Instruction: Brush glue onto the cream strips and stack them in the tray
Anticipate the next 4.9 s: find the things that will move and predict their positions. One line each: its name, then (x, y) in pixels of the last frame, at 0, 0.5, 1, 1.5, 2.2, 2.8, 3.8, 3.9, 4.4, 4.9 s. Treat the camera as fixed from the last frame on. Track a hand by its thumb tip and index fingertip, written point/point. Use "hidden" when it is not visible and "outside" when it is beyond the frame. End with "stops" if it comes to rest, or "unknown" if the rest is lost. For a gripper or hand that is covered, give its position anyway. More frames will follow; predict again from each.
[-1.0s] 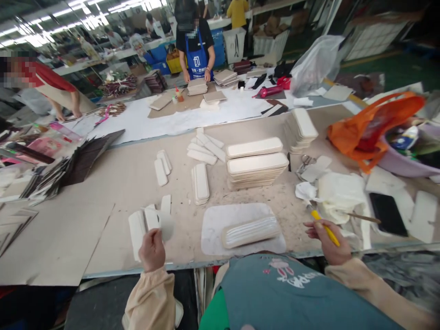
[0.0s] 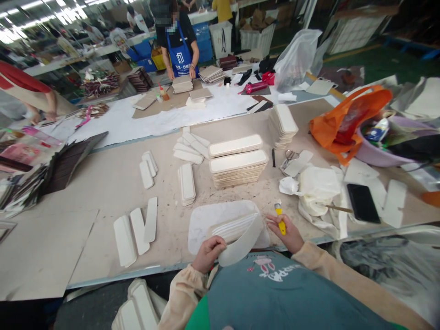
yellow-handled glue brush: (280, 219) (279, 220) (269, 214) (267, 214) (266, 212) (268, 209) (269, 210) (271, 210) (313, 180) (341, 168)
cream strip: (242, 243) (242, 237) (236, 228) (236, 229) (234, 229) (233, 229) (235, 227) (238, 228) (266, 211) (293, 213)
tan backing strip: (232, 227) (232, 227) (232, 227) (232, 227) (232, 227) (233, 227) (235, 224) (237, 223) (267, 210) (298, 215)
left hand: (226, 245)/(225, 249) (220, 240)/(218, 236) (211, 233)/(206, 229) (209, 232)/(205, 229) (211, 237)/(208, 232) (210, 236)/(210, 230) (214, 235)/(212, 222) (222, 235)/(219, 216) (261, 219)/(257, 217) (282, 214)/(285, 216)
right hand: (270, 225)/(279, 223) (267, 225)/(276, 224) (257, 219)/(266, 220) (255, 218)/(264, 220) (254, 217)/(262, 219) (258, 218)/(263, 216) (258, 221)/(267, 217) (260, 224)/(270, 218) (295, 186)/(309, 182) (317, 173)/(332, 170)

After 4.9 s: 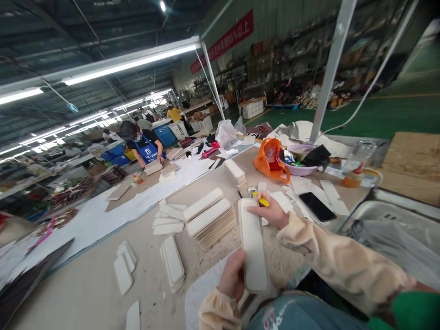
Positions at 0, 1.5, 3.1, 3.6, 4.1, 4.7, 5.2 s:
yellow-handled glue brush: (261, 198) (270, 193) hidden hidden (220, 282) (233, 298) (223, 309)
cream strip: (253, 245) (289, 258) hidden outside outside outside outside
tan backing strip: (252, 245) (274, 248) hidden outside outside outside outside
left hand: (246, 250)/(254, 250) (245, 256)/(273, 256) unknown
right hand: (249, 208)/(260, 200) (259, 204)/(267, 195) unknown

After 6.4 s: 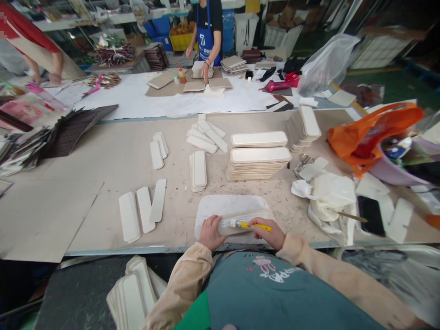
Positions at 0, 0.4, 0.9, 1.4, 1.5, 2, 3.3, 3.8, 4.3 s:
yellow-handled glue brush: (252, 225) (243, 229) (278, 225) (287, 225) (277, 226) (280, 223) hidden hidden hidden
left hand: (225, 237)/(222, 218) (224, 237)/(222, 218) (224, 235)/(221, 218) (223, 234)/(221, 217) (223, 234)/(221, 217) (224, 235)/(221, 218) (221, 235)/(214, 215) (157, 212)/(151, 212) (154, 209)/(155, 209)
right hand: (253, 227)/(250, 228) (243, 231)/(241, 233) (277, 226)/(274, 227) (286, 225)/(282, 228) (278, 228)/(274, 230) (280, 225)/(276, 227) unknown

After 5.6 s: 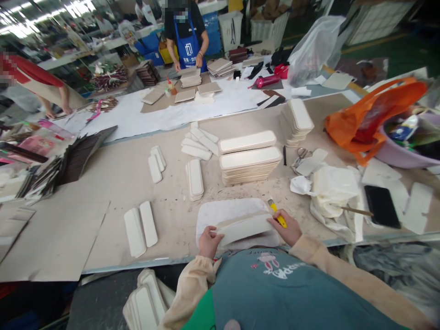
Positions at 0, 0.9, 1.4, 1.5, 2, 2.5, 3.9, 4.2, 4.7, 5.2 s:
yellow-handled glue brush: (278, 214) (274, 212) (272, 212) (273, 211) (277, 210) (276, 214) (368, 165) (375, 163) stops
cream strip: (245, 228) (244, 229) (243, 228) (244, 227) (243, 228) (244, 227) (303, 215) (308, 214) (312, 211) (316, 212)
tan backing strip: (242, 221) (242, 221) (242, 221) (242, 221) (243, 227) (244, 224) (310, 217) (316, 216) (320, 213) (324, 214)
right hand: (270, 219)/(275, 220) (265, 217)/(272, 219) (264, 217)/(271, 219) (264, 217)/(271, 219) (267, 220)/(273, 216) (268, 221)/(276, 218) (350, 171)/(364, 172) (357, 168)/(370, 169) (349, 168)/(366, 168) (354, 166)/(367, 168)

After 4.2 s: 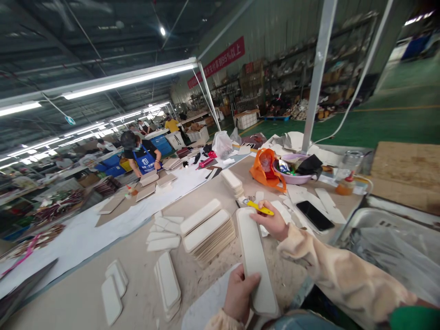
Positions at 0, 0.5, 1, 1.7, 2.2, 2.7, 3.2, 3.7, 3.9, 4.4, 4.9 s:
yellow-handled glue brush: (258, 207) (258, 205) (260, 205) (268, 206) (269, 206) (271, 206) (272, 206) (272, 208) (272, 208) (268, 214) (274, 237)
cream strip: (256, 261) (265, 251) (269, 251) (270, 254) (276, 254) (287, 256) (289, 263) (291, 268) (294, 269) (297, 283) (286, 275)
tan backing strip: (256, 261) (260, 255) (263, 254) (266, 252) (269, 252) (274, 255) (276, 257) (278, 261) (279, 262) (281, 273) (274, 267)
left hand: (260, 275)/(261, 270) (262, 267)/(263, 266) (250, 259)/(264, 260) (276, 286)/(271, 267) (273, 286)/(270, 267) (274, 287)/(271, 269) (272, 286)/(271, 270) (278, 292)/(274, 277) (278, 295)/(274, 279) (271, 276)/(271, 268) (267, 271)/(266, 264)
right hand: (251, 215)/(261, 210) (251, 216)/(261, 209) (253, 212)/(263, 208) (259, 213)/(269, 209) (261, 213)/(271, 209) (262, 212)/(272, 209) (263, 214)/(273, 209) (264, 216)/(273, 211) (264, 216)/(273, 211) (260, 222)/(270, 217) (260, 250)/(269, 234)

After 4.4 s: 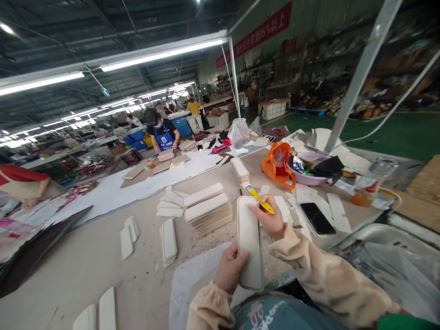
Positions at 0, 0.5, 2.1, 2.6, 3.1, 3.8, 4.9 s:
yellow-handled glue brush: (261, 201) (260, 221) hidden hidden (223, 264) (206, 287) (231, 267)
cream strip: (250, 242) (244, 236) outside outside outside outside outside
tan backing strip: (249, 242) (244, 236) outside outside outside outside outside
left hand: (249, 252)/(251, 246) (246, 246)/(248, 243) outside outside outside (207, 312)/(198, 283) (206, 312)/(198, 282)
right hand: (251, 206)/(262, 204) (244, 228)/(257, 219) unknown

